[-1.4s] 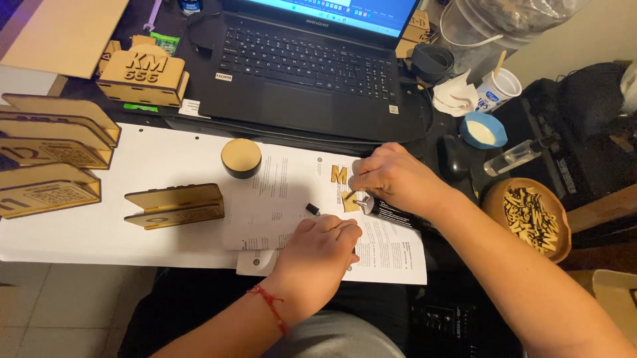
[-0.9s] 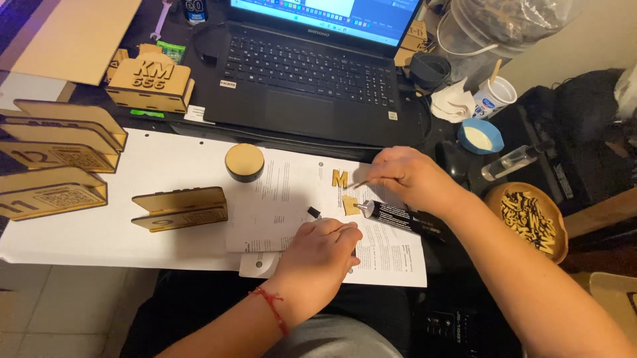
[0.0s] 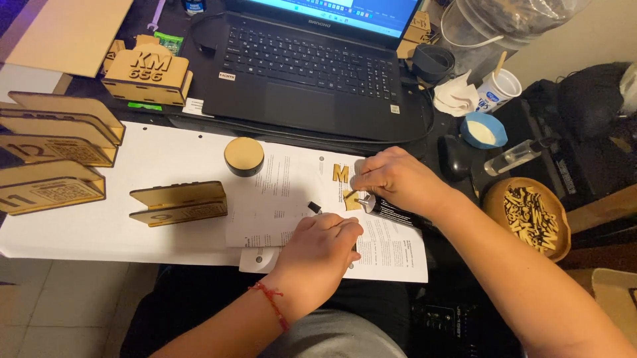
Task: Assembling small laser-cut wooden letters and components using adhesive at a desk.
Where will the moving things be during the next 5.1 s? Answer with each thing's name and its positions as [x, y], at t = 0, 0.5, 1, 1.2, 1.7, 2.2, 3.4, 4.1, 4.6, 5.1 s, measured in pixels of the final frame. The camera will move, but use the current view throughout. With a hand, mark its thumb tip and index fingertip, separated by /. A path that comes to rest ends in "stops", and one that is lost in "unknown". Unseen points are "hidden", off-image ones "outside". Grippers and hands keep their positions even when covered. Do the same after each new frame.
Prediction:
wooden letter K: hidden [356, 239] [389, 271] [399, 291] [393, 296] [395, 302] [391, 316] [391, 314] [391, 317] [392, 320]
thin wooden applicator stick: [351, 193] [398, 166] [434, 280] [433, 290] [415, 297] [416, 306] [421, 299] [408, 329] [413, 336] [427, 339]
left hand: [351, 254]/[349, 245] [355, 254]/[358, 234] [382, 292]/[392, 248] [392, 312]/[402, 266] [383, 316]/[395, 271] [385, 322]/[399, 275] [381, 334]/[392, 288] [379, 332]/[393, 287] [381, 337]/[391, 290] [382, 341]/[391, 292]
right hand: [364, 180]/[355, 190] [409, 181]/[405, 179] [454, 291]/[434, 276] [456, 305]/[445, 287] [442, 315]/[430, 295] [443, 324]/[430, 302] [440, 318]/[424, 298] [445, 344]/[423, 317] [445, 346]/[428, 322] [454, 347]/[438, 325]

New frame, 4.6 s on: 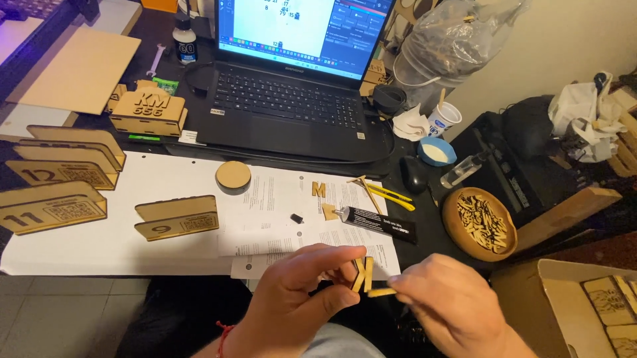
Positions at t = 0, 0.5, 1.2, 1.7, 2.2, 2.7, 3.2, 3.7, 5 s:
wooden letter K: [363, 274] [364, 278] [292, 254] [293, 260] [290, 261] [287, 261] [285, 261] [285, 262] [319, 267]
thin wooden applicator stick: [382, 292] [392, 291] [346, 196] [335, 192] [335, 202] [333, 203] [331, 204] [332, 208] [353, 262]
left hand: [357, 293]/[362, 254] [358, 296]/[362, 256] [289, 270]/[287, 243] [292, 276]/[291, 246] [289, 278]/[290, 247] [286, 279]/[287, 248] [285, 280]/[287, 249] [285, 281]/[287, 250] [325, 280]/[310, 252]
right hand: [406, 296]/[393, 281] [411, 294]/[399, 280] [364, 190]/[352, 192] [352, 189]/[343, 189] [346, 196]/[336, 197] [340, 201]/[335, 199] [342, 199]/[333, 201] [337, 201]/[334, 207] [332, 289]/[332, 258]

